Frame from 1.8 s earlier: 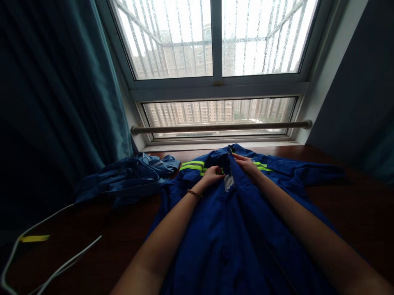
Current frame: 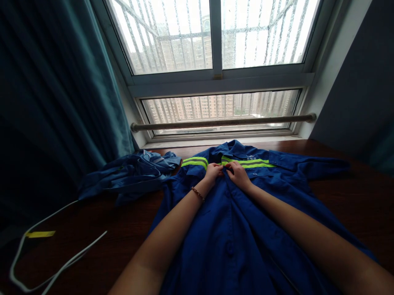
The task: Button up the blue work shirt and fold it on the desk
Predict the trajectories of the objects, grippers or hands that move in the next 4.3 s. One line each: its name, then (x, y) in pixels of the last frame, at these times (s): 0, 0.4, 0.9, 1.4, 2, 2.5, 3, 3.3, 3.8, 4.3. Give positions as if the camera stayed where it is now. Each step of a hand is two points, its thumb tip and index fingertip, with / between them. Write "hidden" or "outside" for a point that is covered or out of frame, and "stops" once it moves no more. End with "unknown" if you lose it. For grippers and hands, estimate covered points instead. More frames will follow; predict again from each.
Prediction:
left hand: (226, 166)/(222, 167) (224, 169)/(221, 165) (228, 171)/(225, 165) (224, 167)/(223, 165) (223, 177)/(225, 173) (227, 195)/(225, 192) (229, 187)/(227, 188) (230, 191)/(225, 191) (229, 190)/(224, 190) (229, 193)/(221, 186)
right hand: (228, 170)/(226, 167) (228, 170)/(228, 165) (230, 166)/(231, 170) (226, 188)/(229, 188) (230, 191)/(227, 191) (232, 184)/(227, 189) (231, 186)/(226, 189) (232, 189)/(227, 191) (228, 194)/(230, 192) (228, 186)/(231, 192)

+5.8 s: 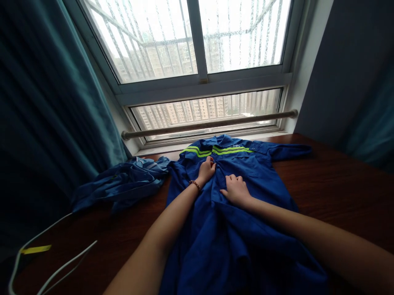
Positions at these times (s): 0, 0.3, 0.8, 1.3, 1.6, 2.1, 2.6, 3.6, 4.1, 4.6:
blue work shirt with neon stripes: (225, 201) (230, 198) (234, 198) (232, 202) (229, 200) (230, 197) (232, 201) stops
left hand: (216, 165)/(215, 161) (219, 171)/(217, 164) (220, 174)/(219, 163) (224, 182)/(219, 166) (223, 187)/(223, 182) (224, 191)/(221, 190) (226, 192)/(223, 189) (225, 185)/(220, 185) (219, 188)/(217, 183) (220, 187)/(216, 180)
right hand: (223, 189)/(227, 181) (250, 184)/(246, 177) unknown

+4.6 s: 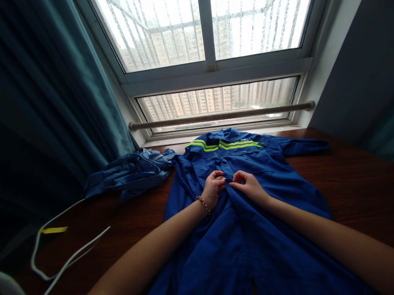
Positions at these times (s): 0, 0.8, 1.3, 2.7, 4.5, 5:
blue work shirt with neon stripes: (238, 197) (238, 197) (238, 197) (233, 190) (231, 192) (231, 193)
left hand: (227, 181)/(223, 174) (234, 182)/(226, 173) (235, 185)/(228, 175) (228, 197)/(225, 191) (232, 202)/(228, 194) (228, 194)/(227, 196)
right hand: (229, 184)/(234, 183) (233, 179)/(238, 182) (232, 176)/(239, 183) (233, 180)/(233, 182) (239, 187)/(231, 193) (239, 187)/(228, 189)

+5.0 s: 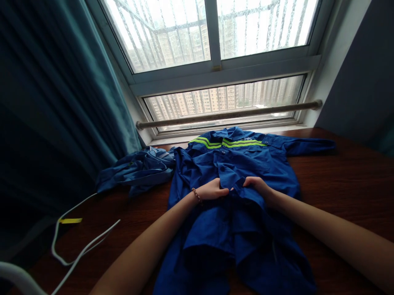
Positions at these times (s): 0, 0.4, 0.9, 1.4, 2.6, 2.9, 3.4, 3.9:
left hand: (234, 191)/(232, 193) (234, 181)/(228, 195) (226, 172)/(228, 189) (233, 197)/(233, 194) (228, 188)/(224, 182) (231, 186)/(227, 182) (234, 190)/(234, 185) (234, 183)/(228, 185)
right hand: (244, 185)/(233, 186) (244, 187)/(231, 188) (243, 178)/(234, 184) (255, 187)/(243, 190) (240, 181)/(229, 180) (236, 183)/(229, 178) (234, 186)/(235, 185) (233, 190)/(235, 188)

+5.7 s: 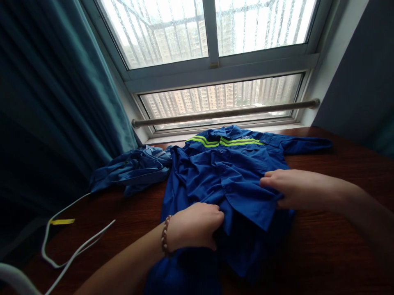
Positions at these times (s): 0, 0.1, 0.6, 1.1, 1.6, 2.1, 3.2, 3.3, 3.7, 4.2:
blue work shirt with neon stripes: (229, 188) (230, 187) (230, 180) stops
left hand: (214, 248)/(219, 232) (208, 242)/(215, 221) (223, 193)/(237, 183) (216, 185)/(227, 184) (224, 186)/(234, 184) (231, 187)/(229, 182) (234, 193)/(230, 188) (235, 193)/(231, 188) (234, 194)/(233, 189) (231, 189)/(228, 186)
right hand: (273, 194)/(266, 189) (267, 214)/(247, 200) (239, 172)/(242, 175) (231, 194)/(235, 198) (242, 168)/(241, 169) (248, 163)/(246, 168) (238, 176)/(239, 177) (240, 175)/(241, 173) (243, 171)/(240, 165) (242, 182)/(239, 172)

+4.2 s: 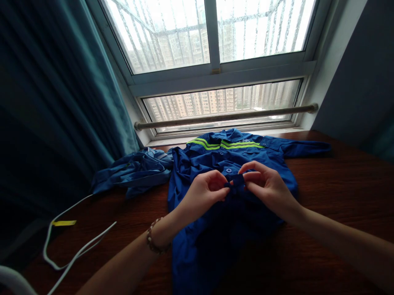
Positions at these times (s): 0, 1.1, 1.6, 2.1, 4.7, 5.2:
blue work shirt with neon stripes: (232, 184) (232, 184) (231, 184) (231, 183) (254, 211) (254, 211)
right hand: (243, 183)/(240, 174) (235, 193)/(233, 186) (240, 191)/(235, 185) (238, 186)/(244, 176) unknown

